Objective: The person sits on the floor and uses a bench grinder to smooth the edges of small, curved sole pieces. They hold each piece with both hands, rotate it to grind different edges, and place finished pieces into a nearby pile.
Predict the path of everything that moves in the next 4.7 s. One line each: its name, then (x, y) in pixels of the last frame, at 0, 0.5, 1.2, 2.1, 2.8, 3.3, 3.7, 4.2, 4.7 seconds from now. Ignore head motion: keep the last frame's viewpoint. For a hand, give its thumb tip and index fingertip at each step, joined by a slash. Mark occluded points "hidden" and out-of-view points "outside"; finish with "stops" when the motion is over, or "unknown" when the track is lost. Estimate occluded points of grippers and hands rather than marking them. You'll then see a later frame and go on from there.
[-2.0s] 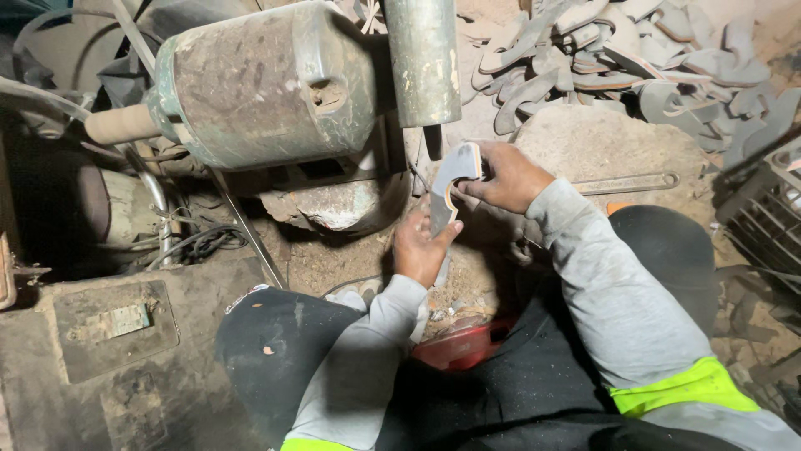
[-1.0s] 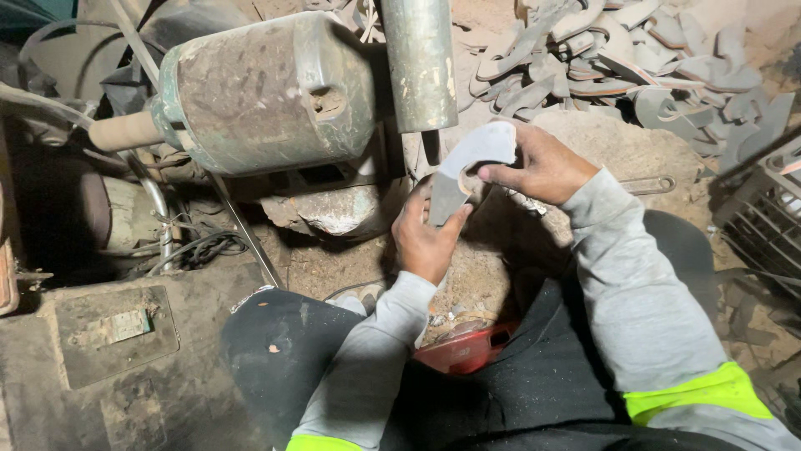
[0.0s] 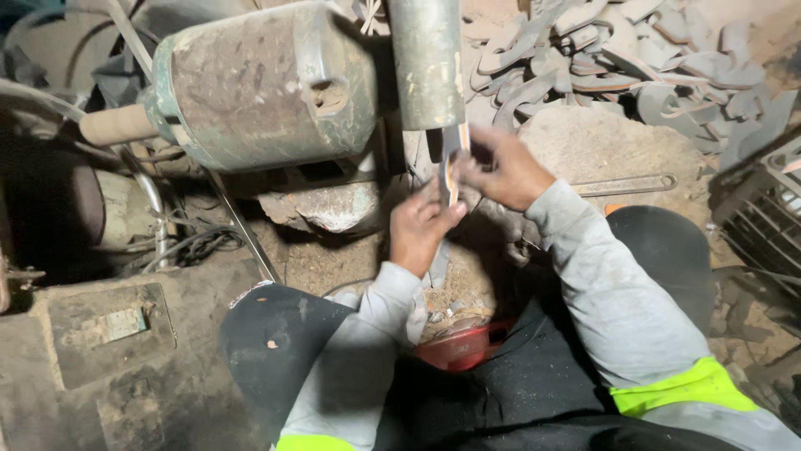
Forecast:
curved gray layered sole piece: (453, 157) (450, 178) (449, 204) (184, 350) hidden hidden hidden hidden hidden
curved gray layered sole piece: (417, 319) (417, 319) (417, 319) (417, 319) (417, 319) (402, 312) (433, 237) (478, 156) (470, 153)
left hand: (460, 206)/(442, 177) (448, 230)/(420, 187) (405, 230)/(401, 199) (214, 346)/(193, 343) (225, 362)/(191, 348) (427, 218)/(424, 198) (424, 217)/(410, 205) (466, 199)/(471, 196) (453, 195)/(459, 202)
right hand: (453, 170)/(449, 146) (468, 205)/(455, 187) (492, 192)/(487, 179) (447, 230)/(449, 219) (401, 303)/(396, 300) (411, 302)/(402, 287) (431, 233)/(432, 218) (478, 144)/(480, 135) (461, 137)/(464, 132)

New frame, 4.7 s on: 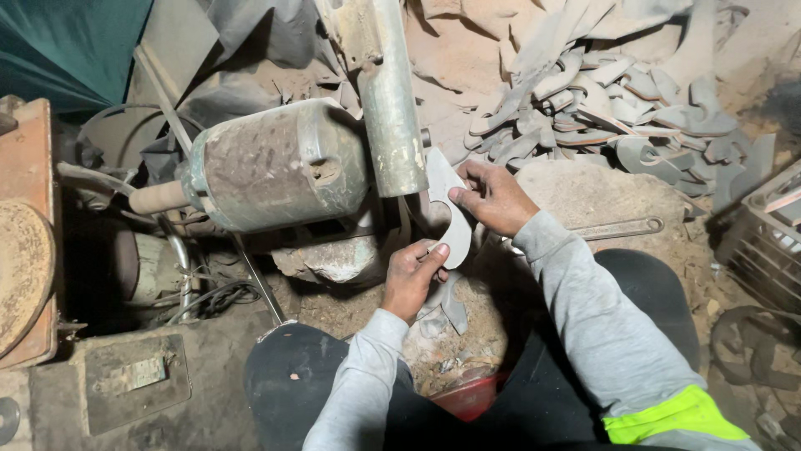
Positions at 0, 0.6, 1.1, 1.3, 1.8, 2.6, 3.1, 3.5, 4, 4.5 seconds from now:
curved gray layered sole piece: (454, 210) (457, 227) (476, 225) (461, 212) (466, 215) (462, 214) (465, 209) (473, 229) (472, 216) (452, 218)
left hand: (446, 247)/(454, 253) (453, 267)/(450, 265) (482, 266)/(481, 261) (517, 252)/(512, 261) (524, 245)/(515, 256) (462, 249)/(466, 248) (481, 243)/(484, 240) (536, 262)/(532, 254) (494, 262)/(467, 231) (474, 241)/(487, 236)
right hand: (451, 195)/(455, 191) (456, 214)/(468, 209) (459, 199)/(467, 199) (463, 199)/(465, 194) (462, 197)/(467, 190) (452, 181)/(457, 177) (453, 176)/(454, 167) (471, 221)/(474, 218) (471, 195)/(479, 182) (448, 181)/(453, 183)

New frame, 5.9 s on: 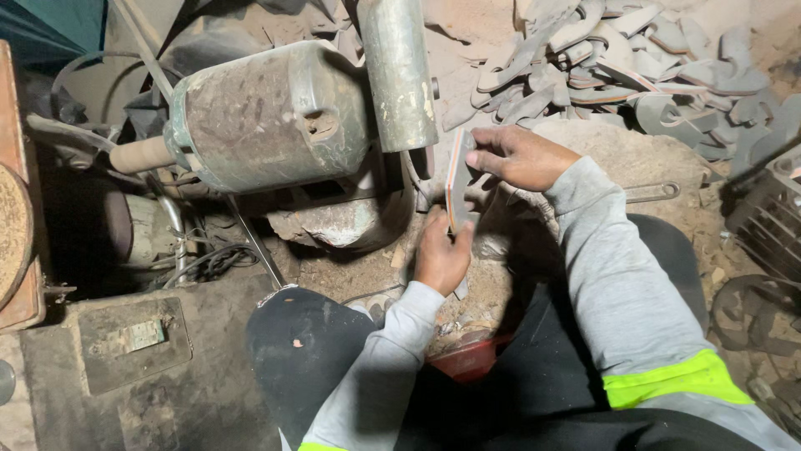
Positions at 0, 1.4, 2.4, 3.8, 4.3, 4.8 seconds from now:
curved gray layered sole piece: (457, 179) (465, 191) (545, 115) (453, 113) (453, 151) (496, 167)
left hand: (469, 226)/(467, 212) (464, 209)/(452, 184) (498, 142)/(549, 129) (459, 173)/(461, 164) (511, 201)/(508, 216) (536, 206)/(519, 197)
right hand: (468, 161)/(464, 157) (472, 182)/(494, 202) (452, 144)/(466, 140) (451, 107)/(464, 105) (456, 146)/(472, 139) (484, 124)/(475, 132)

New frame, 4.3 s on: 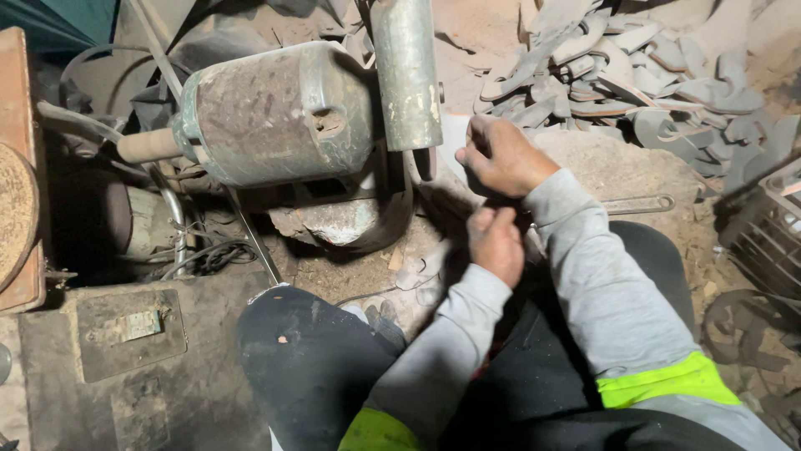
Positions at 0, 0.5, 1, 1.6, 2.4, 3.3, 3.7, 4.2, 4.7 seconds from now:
curved gray layered sole piece: (456, 157) (497, 174) (479, 177) (492, 194) (479, 177) (449, 166) (453, 145) (449, 140) (443, 169)
left hand: (510, 208)/(507, 223) (534, 214)/(519, 204) (518, 204)/(523, 204) (519, 211)/(521, 208) (501, 224)/(499, 190) (456, 211)/(435, 189) (460, 195)/(454, 182) (459, 190)/(459, 173) (457, 188)/(456, 177)
right hand: (458, 152)/(474, 146) (487, 131)/(477, 139) (455, 139)/(460, 152) (459, 155)/(459, 160) (494, 148)/(489, 154) (461, 178)/(458, 155) (455, 171)/(461, 142) (450, 164)/(456, 134) (448, 161)/(453, 133)

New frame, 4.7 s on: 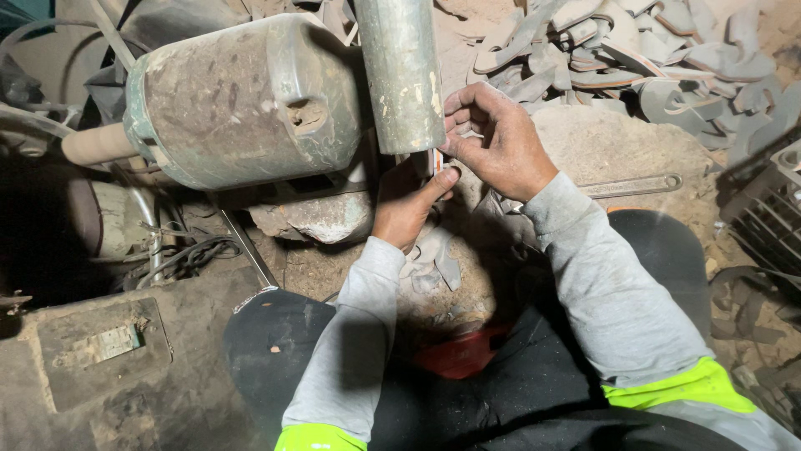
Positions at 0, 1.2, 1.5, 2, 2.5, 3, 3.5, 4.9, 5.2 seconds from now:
curved gray layered sole piece: (436, 153) (441, 141) (436, 156) (436, 165) (437, 159) (447, 169) (447, 191) (438, 157) (437, 158)
left hand: (452, 173)/(450, 160) (457, 197)/(447, 169) (452, 181)/(446, 166) (453, 216)/(445, 185) (454, 215)/(436, 176) (452, 217)/(424, 178) (458, 227)/(428, 190) (457, 178)/(453, 150) (455, 178)/(451, 152)
right hand: (440, 144)/(445, 112) (448, 165)/(450, 139) (442, 145)/(444, 118) (443, 183)/(446, 156) (448, 186)/(449, 158) (458, 193)/(451, 161) (462, 207)/(456, 164) (447, 152)/(450, 119) (443, 151)/(447, 117)

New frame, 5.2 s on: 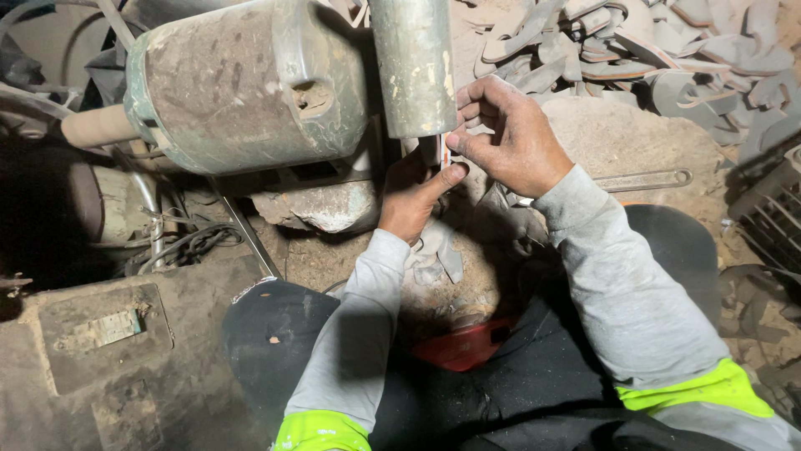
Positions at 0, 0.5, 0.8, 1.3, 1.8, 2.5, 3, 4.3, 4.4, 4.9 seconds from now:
curved gray layered sole piece: (444, 148) (444, 156) (464, 186) (466, 162) (454, 183) (473, 167) (453, 132) (456, 157) (457, 157) (450, 154)
left hand: (462, 168)/(459, 142) (461, 205)/(450, 169) (445, 221)/(426, 183) (464, 212)/(435, 172) (462, 221)/(443, 188) (482, 219)/(456, 177) (461, 189)/(454, 150) (466, 205)/(448, 166) (464, 206)/(447, 168) (457, 186)/(455, 154)
right hand: (451, 141)/(456, 105) (453, 180)/(453, 150) (479, 208)/(464, 183) (474, 178)/(458, 137) (466, 206)/(460, 163) (490, 142)/(519, 152) (455, 147)/(461, 123) (455, 173)/(466, 145) (460, 175)/(467, 146) (454, 142)/(462, 114)

